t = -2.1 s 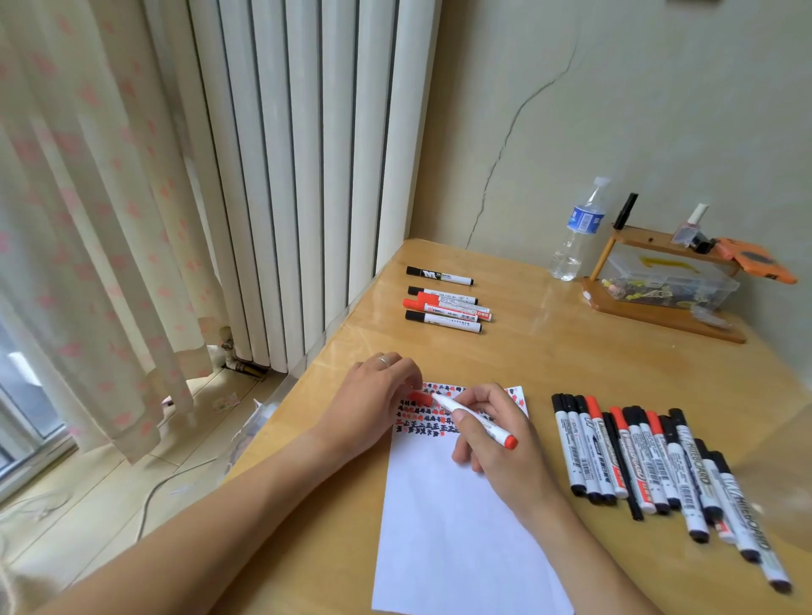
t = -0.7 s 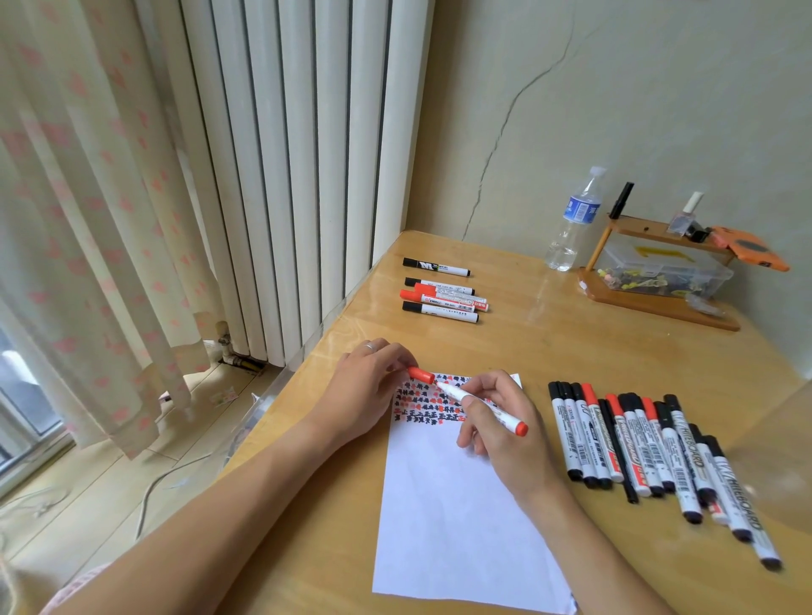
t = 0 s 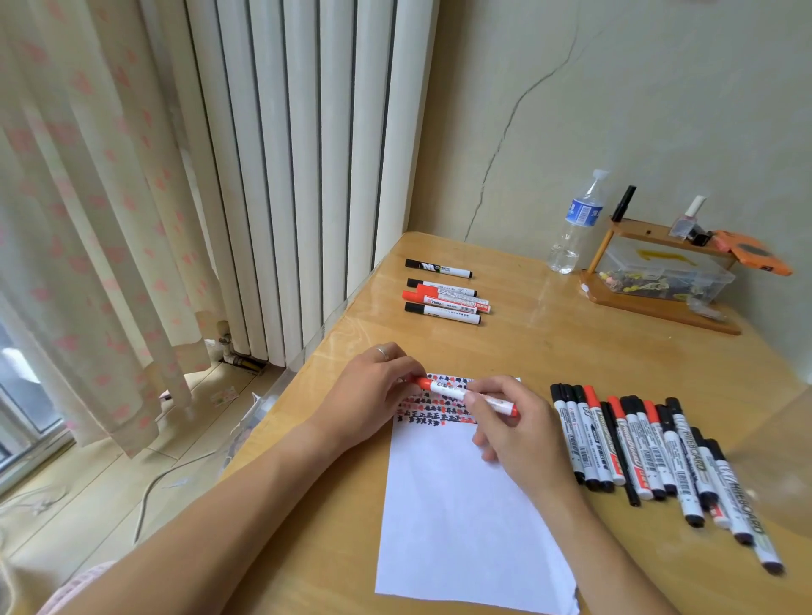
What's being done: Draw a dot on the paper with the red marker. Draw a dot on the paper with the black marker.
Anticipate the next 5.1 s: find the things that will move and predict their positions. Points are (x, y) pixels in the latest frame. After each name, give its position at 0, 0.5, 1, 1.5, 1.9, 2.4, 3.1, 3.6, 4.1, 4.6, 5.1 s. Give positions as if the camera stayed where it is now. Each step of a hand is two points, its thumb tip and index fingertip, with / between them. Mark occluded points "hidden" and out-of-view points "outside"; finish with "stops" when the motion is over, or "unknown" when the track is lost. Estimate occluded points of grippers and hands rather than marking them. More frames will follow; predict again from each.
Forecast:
red marker with white barrel: (469, 397) (467, 418) (467, 424) (464, 428) (466, 421) (506, 399) (550, 393) (537, 391) stops
red marker cap: (424, 383) (433, 406) (433, 412) (434, 416) (437, 407) (496, 372) (544, 378) (536, 374) stops
black marker with white barrel: (443, 313) (443, 313) (443, 313) (443, 313) (443, 313) (443, 313) (443, 313) (443, 313) (443, 313) (433, 319) (452, 387)
black marker cap: (414, 307) (414, 307) (414, 307) (414, 307) (414, 307) (414, 307) (414, 307) (414, 307) (414, 307) (412, 313) (427, 377)
left hand: (416, 383)/(425, 375) (431, 403)/(437, 398) (430, 411)/(439, 407) (429, 413)/(441, 410) (430, 400)/(438, 401) (431, 390)/(438, 364) (426, 388)/(433, 364) (405, 363)/(409, 339) (401, 357)/(400, 334) (401, 358)/(401, 339) (429, 377)/(440, 367)
right hand: (469, 394)/(470, 396) (461, 425)/(477, 428) (459, 423)/(479, 436) (458, 423)/(477, 435) (458, 416)/(470, 426) (502, 404)/(497, 380) (544, 435)/(535, 404) (460, 411)/(455, 400) (449, 336)/(442, 318) (443, 315)/(442, 306) (459, 397)/(458, 384)

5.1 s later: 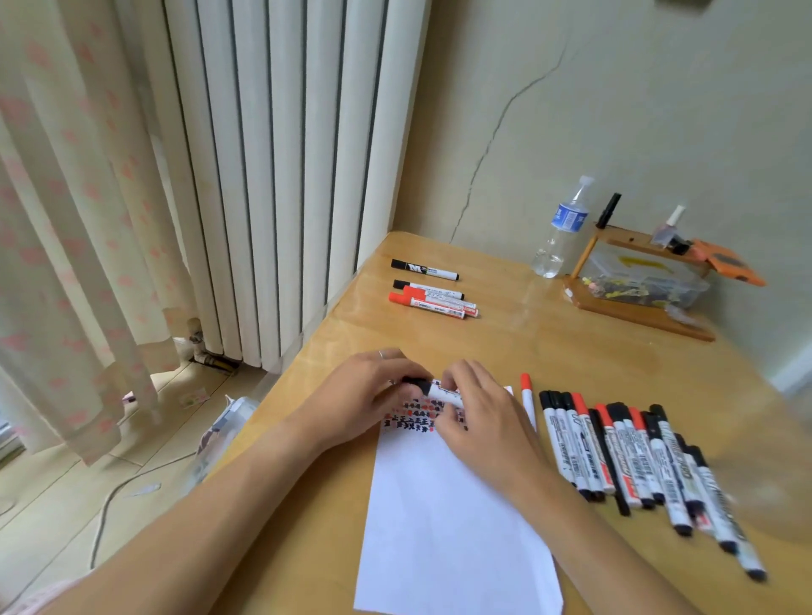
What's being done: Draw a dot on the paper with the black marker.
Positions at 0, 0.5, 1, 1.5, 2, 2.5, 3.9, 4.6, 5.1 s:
black marker with white barrel: (443, 394) (438, 424) (440, 415) (453, 407) (473, 391) (495, 409) (489, 419) stops
black marker cap: (417, 384) (406, 379) (396, 374) (387, 370) (390, 378) (393, 388) (393, 388) (399, 390) (404, 392)
left hand: (419, 384)/(431, 374) (438, 411)/(421, 428) (429, 397)/(416, 410) (400, 374)/(395, 363) (427, 429)/(410, 399) (427, 442)/(436, 387) (426, 441)/(435, 387) (426, 430)/(426, 370) (393, 394)/(399, 386)
right hand: (450, 405)/(450, 392) (443, 423)/(454, 433) (435, 419)/(445, 415) (463, 421)/(455, 400) (483, 401)/(462, 397) (465, 397)/(466, 402) (452, 414)/(462, 425) (454, 411)/(462, 422) (453, 406)/(462, 419)

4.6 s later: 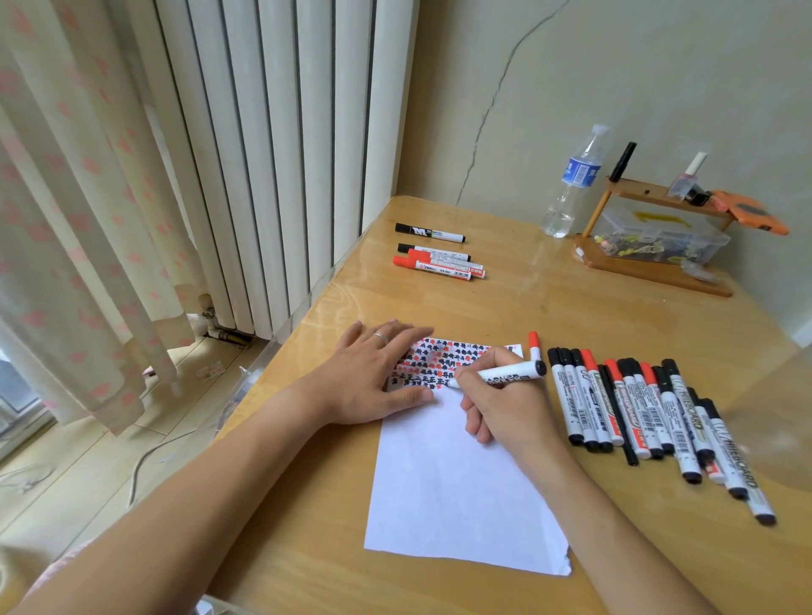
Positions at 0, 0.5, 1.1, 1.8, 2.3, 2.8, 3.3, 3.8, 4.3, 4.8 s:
black marker with white barrel: (499, 375) (502, 374) (487, 376) (465, 383) (465, 391) (503, 427) outside outside hidden hidden
black marker cap: (405, 350) (410, 352) (429, 365) (424, 372) (424, 373) (482, 411) outside outside hidden hidden
left hand: (432, 387)/(431, 330) (399, 354)/(405, 346) (418, 363)/(430, 358) (426, 373)/(428, 369) (423, 374)/(434, 371) (476, 417)/(492, 403) outside/(750, 559) outside outside outside
right hand: (461, 369)/(469, 380) (458, 363)/(469, 376) (453, 361)/(446, 363) (451, 388)/(460, 382) (453, 378)/(458, 395) (499, 435)/(525, 447) outside outside outside outside

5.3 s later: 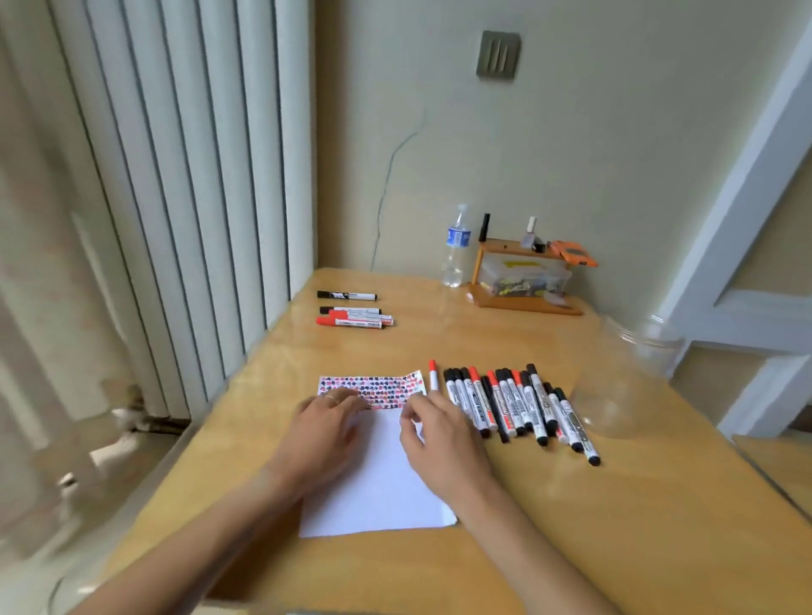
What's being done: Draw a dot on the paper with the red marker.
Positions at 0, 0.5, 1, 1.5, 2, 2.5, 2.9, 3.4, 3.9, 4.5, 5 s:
red marker with red-labelled white barrel: (358, 320) (358, 320) (358, 320) (352, 321) (355, 365) (365, 388) (370, 390) (372, 391) (372, 377) (382, 387) (397, 382)
red marker cap: hidden hidden hidden (339, 321) (335, 360) hidden hidden hidden (332, 365) (337, 366) (339, 357)
left hand: (351, 431)/(362, 416) (329, 361)/(332, 349) (324, 356)/(320, 338) (324, 358)/(321, 339) (334, 353)/(334, 360) (360, 371)/(344, 393) (362, 370)/(350, 389) (360, 368)/(352, 385) (340, 365)/(339, 358) (345, 380)/(343, 370) (351, 390)/(358, 367)
right hand: (408, 419)/(410, 425) (371, 395)/(369, 393) (365, 336)/(362, 338) (358, 331)/(360, 328) (363, 363)/(366, 365) (354, 391)/(363, 395) (356, 389)/(363, 392) (351, 392)/(372, 404) (373, 381)/(373, 386) (385, 376)/(372, 372) (378, 379)/(378, 379)

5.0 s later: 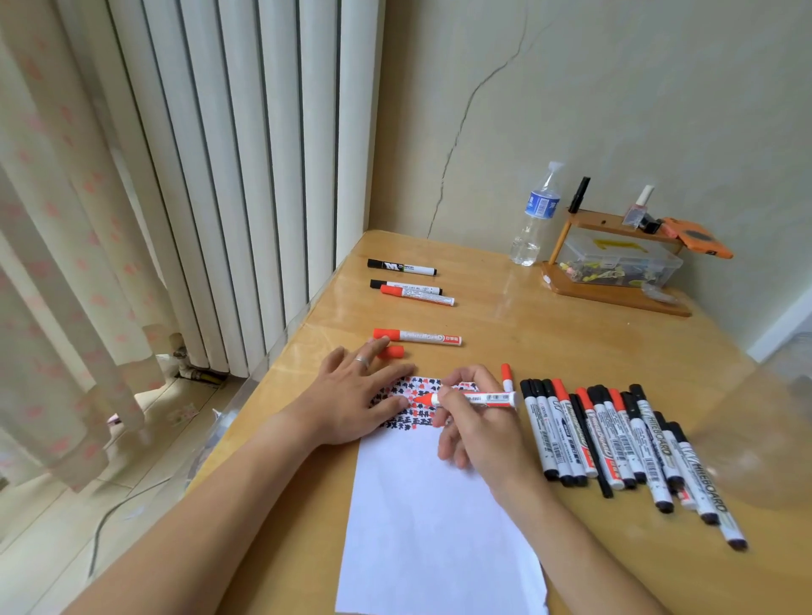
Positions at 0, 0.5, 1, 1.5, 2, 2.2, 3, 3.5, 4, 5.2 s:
red marker with red-labelled white barrel: (469, 399) (474, 412) (473, 410) (472, 411) (472, 410) (472, 410) (474, 407) (465, 403) (447, 389) (432, 403)
red marker cap: (393, 351) (393, 351) (393, 351) (393, 351) (393, 351) (393, 351) (401, 373) (411, 379) (405, 376) (420, 396)
left hand: (405, 396)/(414, 364) (408, 401)/(414, 362) (410, 400)/(414, 363) (410, 401)/(414, 364) (412, 401)/(413, 364) (409, 398)/(414, 363) (389, 370)/(407, 354) (395, 374)/(416, 358) (396, 376)/(409, 372) (410, 390)/(409, 395)
right hand: (443, 391)/(444, 392) (440, 409)/(453, 418) (440, 407)/(453, 417) (440, 409)/(451, 418) (441, 408)/(452, 418) (441, 407)/(451, 417) (433, 387)/(445, 393) (427, 393)/(436, 389) (451, 389)/(445, 382) (435, 399)/(446, 419)

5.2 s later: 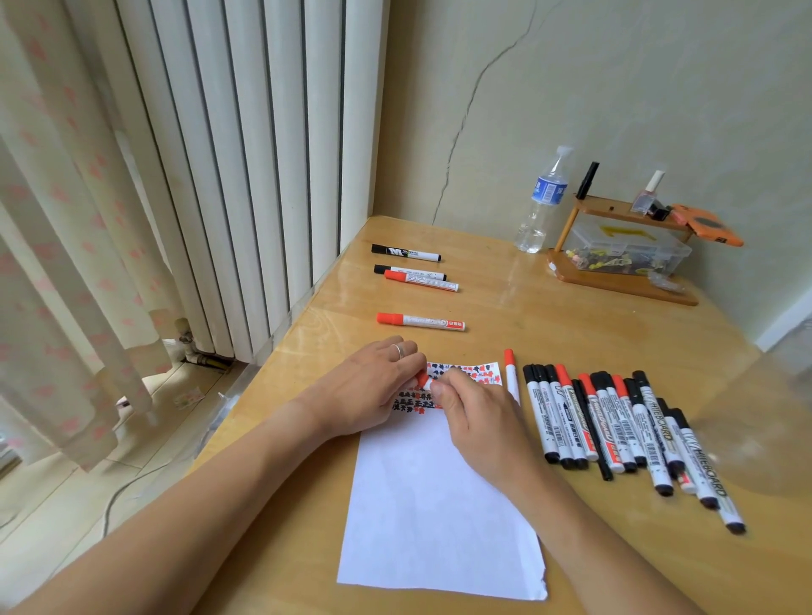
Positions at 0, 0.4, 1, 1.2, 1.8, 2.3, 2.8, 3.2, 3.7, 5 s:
red marker with red-labelled white barrel: (434, 385) (439, 390) (496, 375) (511, 373) (511, 377) stops
red marker cap: (422, 379) (419, 380) (493, 365) (508, 364) stops
red marker with red-labelled white barrel: (421, 322) (421, 322) (421, 322) (421, 322) (421, 322) (407, 320) (407, 330) (442, 386) (439, 388) (462, 371)
red marker cap: (390, 318) (390, 318) (390, 318) (390, 318) (390, 318) (387, 316) (401, 324) hidden hidden (385, 338)
left hand: (413, 373)/(412, 378) (413, 375)/(407, 382) (381, 351)/(389, 317) (382, 348)/(391, 326) (373, 335)/(379, 315) (366, 329)/(369, 309) (404, 321)/(406, 325) (437, 363)/(421, 382) (434, 365)/(422, 379) (413, 401)/(420, 368)
right hand: (438, 382)/(448, 402) (426, 385)/(439, 392) (491, 383)/(504, 371) (507, 379)/(524, 369) (461, 341)/(470, 330) (398, 320)/(401, 315) (411, 337)/(412, 331) (428, 387)/(444, 392) (424, 388)/(439, 392) (467, 376)/(444, 371)

